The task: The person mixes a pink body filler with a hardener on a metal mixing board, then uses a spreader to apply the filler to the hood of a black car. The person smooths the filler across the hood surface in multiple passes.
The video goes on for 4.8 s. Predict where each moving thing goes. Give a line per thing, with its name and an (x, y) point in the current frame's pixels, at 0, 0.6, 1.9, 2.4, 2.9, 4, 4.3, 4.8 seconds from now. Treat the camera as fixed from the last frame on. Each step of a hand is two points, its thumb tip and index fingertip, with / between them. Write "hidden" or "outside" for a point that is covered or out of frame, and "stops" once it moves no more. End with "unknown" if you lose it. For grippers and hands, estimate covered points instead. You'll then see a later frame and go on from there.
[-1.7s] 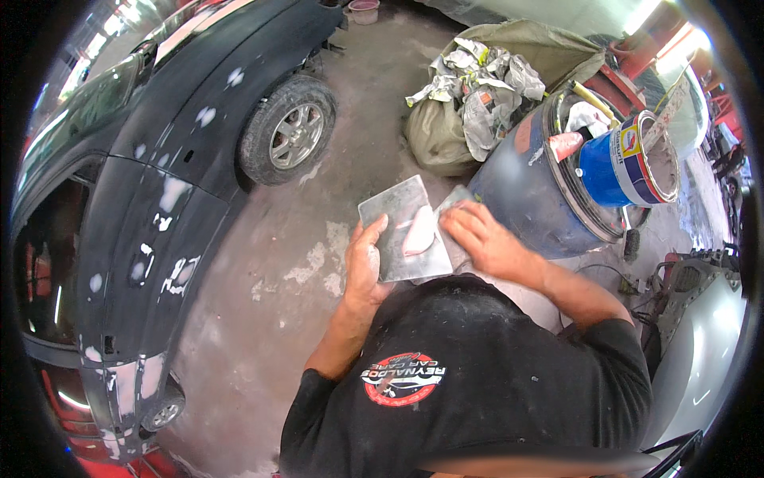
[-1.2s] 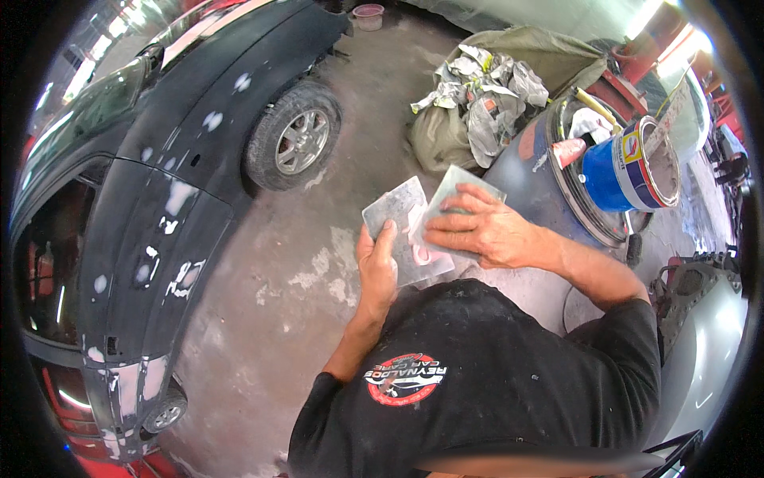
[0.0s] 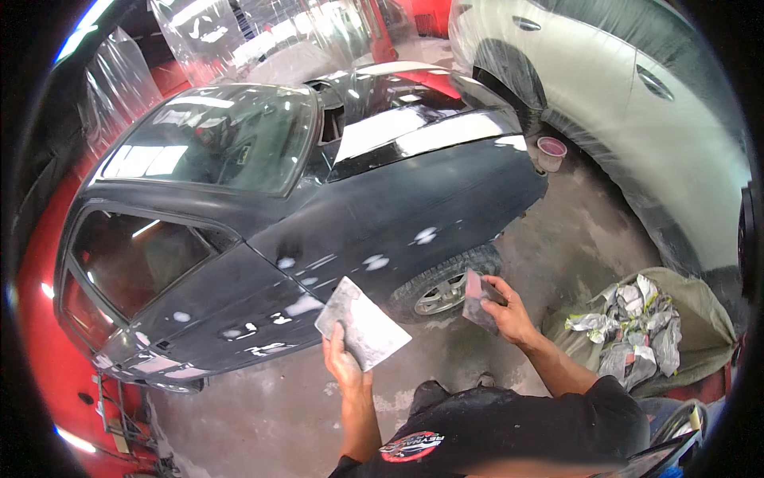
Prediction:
metal mixing board with pink filler: (363, 324) (335, 184) (304, 189) (306, 189) (305, 190) (304, 186) (305, 189) (302, 194)
flat metal filler spreader: (482, 301) (473, 231) (381, 116) (370, 124) (367, 119) (367, 126) (364, 122) (365, 166)
left hand: (338, 325)/(336, 309) (314, 182)/(318, 173) (283, 201)/(279, 196) (290, 199)/(287, 195) (290, 199)/(288, 194) (288, 197)/(285, 190) (290, 199)/(285, 194) (286, 200)/(279, 196)
right hand: (485, 306)/(481, 283) (473, 232)/(484, 212) (393, 117)/(377, 115) (378, 125)/(366, 123) (378, 122)/(363, 121) (374, 136)/(353, 127) (375, 125)/(360, 122) (375, 181)/(352, 167)

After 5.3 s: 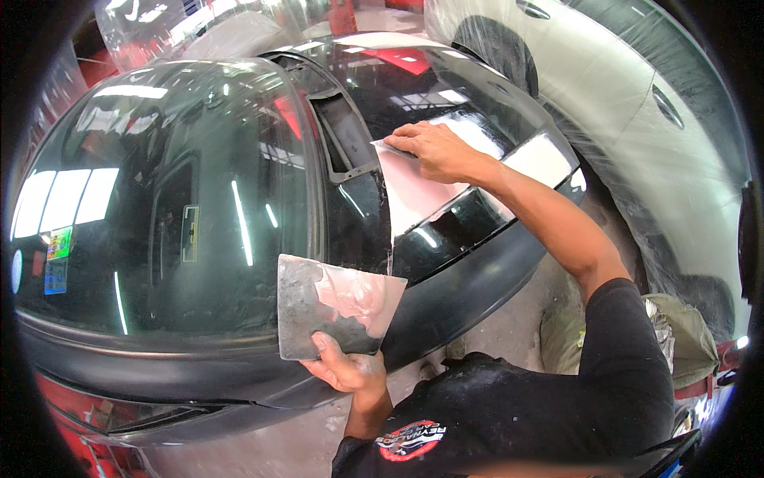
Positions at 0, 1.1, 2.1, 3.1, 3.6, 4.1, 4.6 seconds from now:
metal mixing board with pink filler: (337, 307) (334, 309) (330, 306) (415, 252) (470, 217) (335, 293) (334, 304)
flat metal filler spreader: (396, 148) (426, 236) (416, 195) (524, 191) (508, 150) (470, 137) (458, 170)
left hand: (314, 337)/(284, 315) (311, 335)/(287, 309) (306, 336)/(283, 312) (384, 279)/(371, 258) (455, 225)/(430, 208) (328, 337)/(297, 330) (329, 349)/(299, 340)
right hand: (420, 156)/(389, 142) (455, 257)/(408, 233) (448, 207)/(401, 211) (541, 191)/(532, 206) (508, 144)/(476, 115) (470, 132)/(454, 107) (459, 168)/(441, 150)

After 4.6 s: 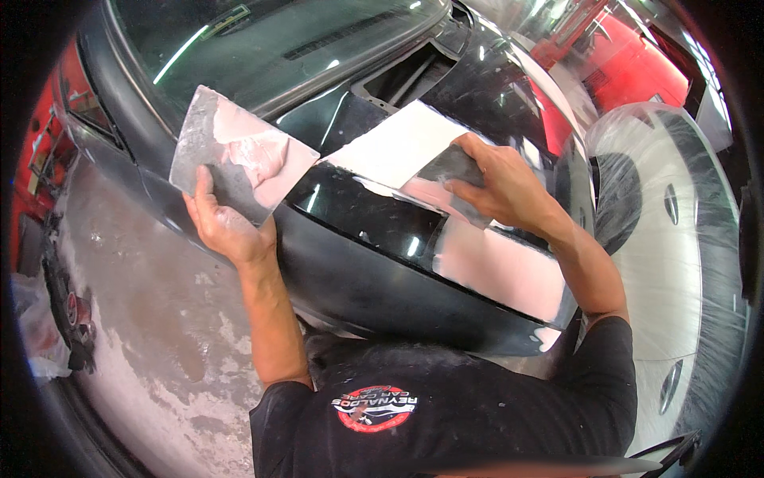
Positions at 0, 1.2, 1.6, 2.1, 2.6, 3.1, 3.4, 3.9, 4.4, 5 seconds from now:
metal mixing board with pink filler: (240, 155) (236, 163) (232, 162) (228, 165) (229, 164) (228, 164) (228, 164) (221, 169) (209, 169) (216, 167)
flat metal filler spreader: (451, 185) (404, 168) (473, 137) (448, 186) (447, 175) (429, 168) (457, 171) (456, 195) (487, 187) (478, 193)
left hand: (197, 173)/(195, 149) (199, 185)/(195, 162) (193, 182)/(192, 161) (186, 179)/(186, 157) (186, 177)/(187, 154) (184, 183)/(191, 159) (194, 179)/(186, 164) (181, 183)/(185, 161) (183, 185)/(179, 164) (179, 184)/(187, 158)
right hand: (454, 184)/(456, 155) (414, 169)/(413, 136) (476, 142)/(482, 107) (454, 189)/(454, 154) (457, 175)/(460, 137) (441, 159)/(442, 127) (468, 172)/(472, 137) (468, 195)/(469, 167) (496, 192)/(501, 158) (487, 190)/(489, 160)

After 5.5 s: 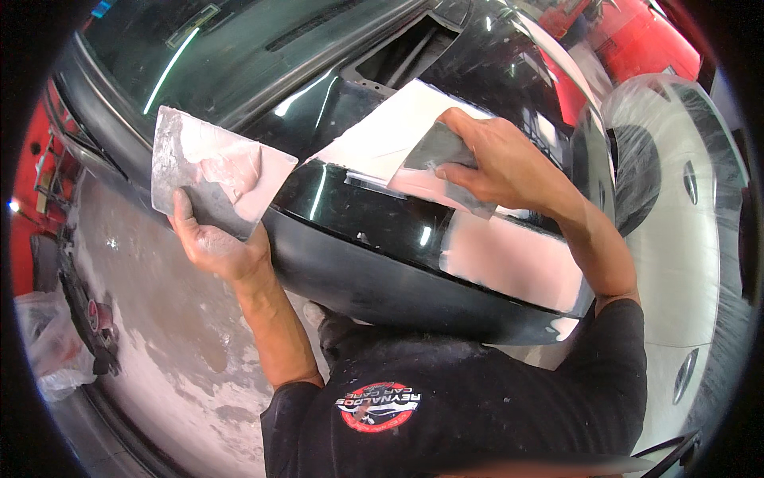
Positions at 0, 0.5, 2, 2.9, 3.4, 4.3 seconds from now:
metal mixing board with pink filler: (217, 171) (220, 169) (463, 252) (375, 196) (177, 148) (216, 201)
flat metal filler spreader: (439, 168) (412, 141) (546, 251) (537, 261) (386, 244) (441, 157)
left hand: (177, 195)/(174, 172) (185, 196)/(178, 171) (427, 220)/(446, 192) (327, 189)/(339, 152) (193, 184)/(171, 157) (184, 211)/(175, 187)
right hand: (446, 169)/(439, 128) (426, 140)/(427, 101) (546, 244)/(542, 187) (500, 303)/(490, 289) (389, 286)/(365, 225) (460, 166)/(434, 119)

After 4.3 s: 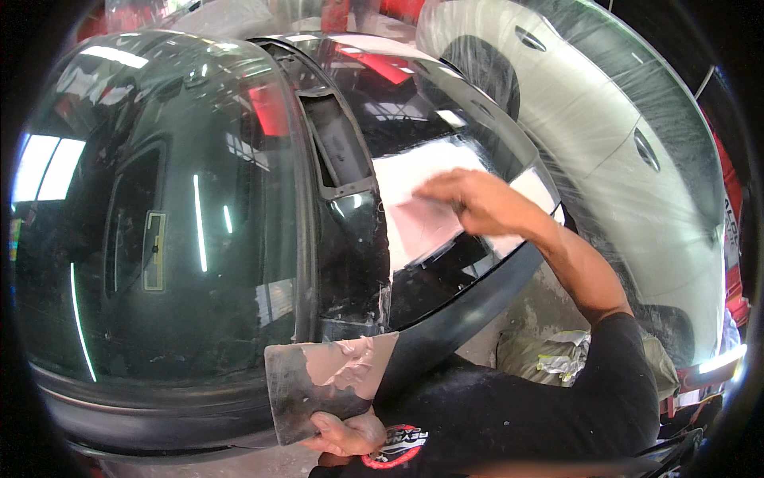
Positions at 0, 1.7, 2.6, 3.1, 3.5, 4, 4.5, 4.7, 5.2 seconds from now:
metal mixing board with pink filler: (328, 384) (285, 388) (281, 387) (274, 384) (255, 386) (253, 389) (249, 393) (244, 390) (250, 389)
flat metal filler spreader: (439, 201) (465, 218) (403, 215) (485, 190) (422, 165) (462, 166) (476, 224) (493, 221) (409, 165)
left hand: (313, 419)/(278, 413) (315, 383)/(270, 420) (306, 375)/(264, 418) (297, 372)/(262, 418) (273, 385)/(234, 418) (268, 399)/(225, 423) (272, 393)/(224, 428) (267, 391)/(216, 426) (257, 419)/(224, 419)
right hand: (455, 197)/(412, 180) (478, 234)/(443, 211) (429, 221)/(390, 203) (492, 213)/(463, 189) (444, 170)/(412, 155) (478, 180)/(447, 160) (492, 237)/(460, 219) (510, 235)/(482, 217) (432, 174)/(402, 154)

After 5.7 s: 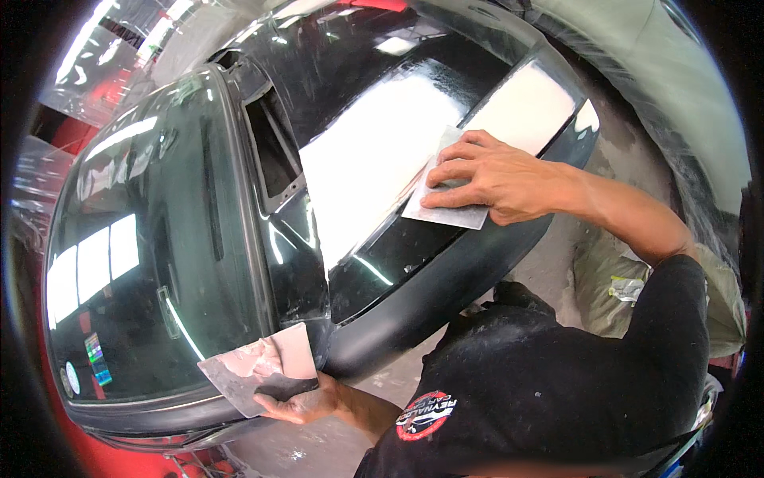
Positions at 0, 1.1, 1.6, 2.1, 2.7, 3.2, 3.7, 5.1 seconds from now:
metal mixing board with pink filler: (261, 368) (289, 330) (287, 335) (351, 254) (358, 249) (292, 332) (290, 342) (283, 343)
flat metal filler spreader: (448, 185) (337, 134) (416, 200) (436, 270) (461, 223) (394, 81) (459, 128) (474, 137)
left hand: (272, 386)/(248, 388) (264, 356)/(258, 326) (266, 361)/(258, 329) (319, 278)/(314, 249) (328, 265)/(311, 244) (271, 365)/(261, 347) (264, 368)/(260, 346) (262, 367)/(256, 345)
right hand: (481, 195)/(426, 198) (364, 132)/(328, 129) (452, 215)/(395, 224) (471, 285)/(427, 302) (494, 254)/(451, 271) (423, 73)/(385, 80) (493, 133)/(443, 119) (515, 145)/(453, 141)

